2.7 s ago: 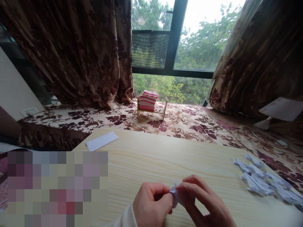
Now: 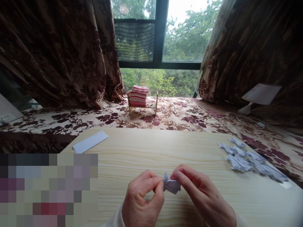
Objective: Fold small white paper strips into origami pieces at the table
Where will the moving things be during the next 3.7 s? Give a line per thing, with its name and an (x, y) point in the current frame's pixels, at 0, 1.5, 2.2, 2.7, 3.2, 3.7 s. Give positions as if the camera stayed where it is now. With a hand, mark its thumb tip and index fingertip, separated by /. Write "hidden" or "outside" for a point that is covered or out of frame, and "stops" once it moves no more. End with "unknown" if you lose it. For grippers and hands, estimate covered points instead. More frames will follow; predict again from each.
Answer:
left hand: (163, 181)/(173, 192) (161, 183)/(171, 193) (170, 184)/(174, 203) (173, 187)/(170, 198) (170, 185)/(168, 201) (170, 184)/(169, 199)
right hand: (175, 172)/(174, 187) (172, 178)/(171, 191) (171, 181)/(173, 189) (173, 180)/(176, 188) (176, 173)/(174, 180) (173, 179)/(176, 189)

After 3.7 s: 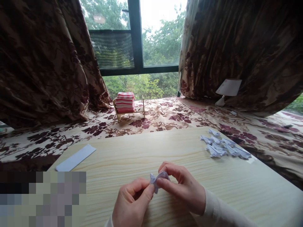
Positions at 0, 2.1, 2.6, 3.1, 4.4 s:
folded white origami piece: (158, 180) (150, 192) (150, 191) (152, 192) (153, 190)
left hand: (155, 184)/(156, 198) (147, 200)/(154, 202) (147, 195)/(156, 199) (148, 209)/(157, 205) (149, 191)/(147, 193)

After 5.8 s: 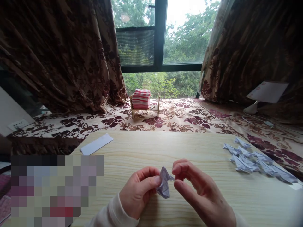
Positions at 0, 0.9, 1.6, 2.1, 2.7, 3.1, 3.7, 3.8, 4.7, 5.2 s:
folded white origami piece: (164, 183) (167, 199) (159, 174) (160, 178) (161, 179) (164, 182) (162, 174) (162, 174) (158, 183) (160, 172)
left hand: (166, 179)/(164, 178) (168, 191)/(164, 191) (160, 174)/(155, 169) (162, 174)/(160, 172) (159, 169)/(158, 177) (162, 174)/(160, 182) (159, 169)/(158, 175) (160, 169)/(159, 175) (159, 172)/(155, 186) (155, 167)/(157, 177)
right hand: (175, 180)/(174, 178) (177, 189)/(173, 184) (174, 180)/(173, 187) (168, 181)/(168, 193) (169, 183)/(168, 187) (173, 178)/(172, 185) (166, 185)/(166, 190) (167, 185)/(167, 191) (169, 192)/(163, 194) (172, 185)/(167, 186)

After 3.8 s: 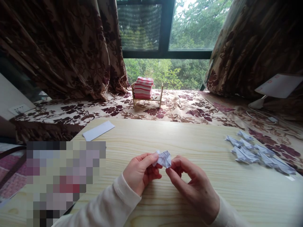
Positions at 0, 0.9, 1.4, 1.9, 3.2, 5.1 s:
folded white origami piece: (164, 159) (160, 167) (163, 157) (158, 157) (153, 158) outside
left hand: (162, 154)/(160, 160) (161, 157)/(157, 169) (157, 153)/(159, 162) (154, 159)/(155, 172) (151, 159)/(154, 170) unknown
right hand: (169, 168)/(168, 175) (170, 175)/(164, 176) (174, 169)/(169, 169) (168, 172)/(163, 168) (163, 165)/(160, 166) outside

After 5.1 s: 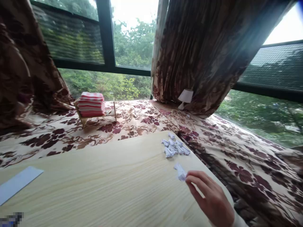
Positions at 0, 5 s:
right hand: (188, 184)/(184, 181) outside/(115, 218)

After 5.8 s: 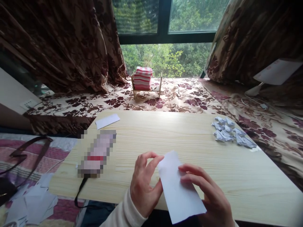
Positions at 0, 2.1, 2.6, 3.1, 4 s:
white paper strip with printed text: (180, 187) (162, 173) (162, 184) (170, 219) hidden
right hand: (185, 190)/(183, 183) (171, 180)/(168, 185) unknown

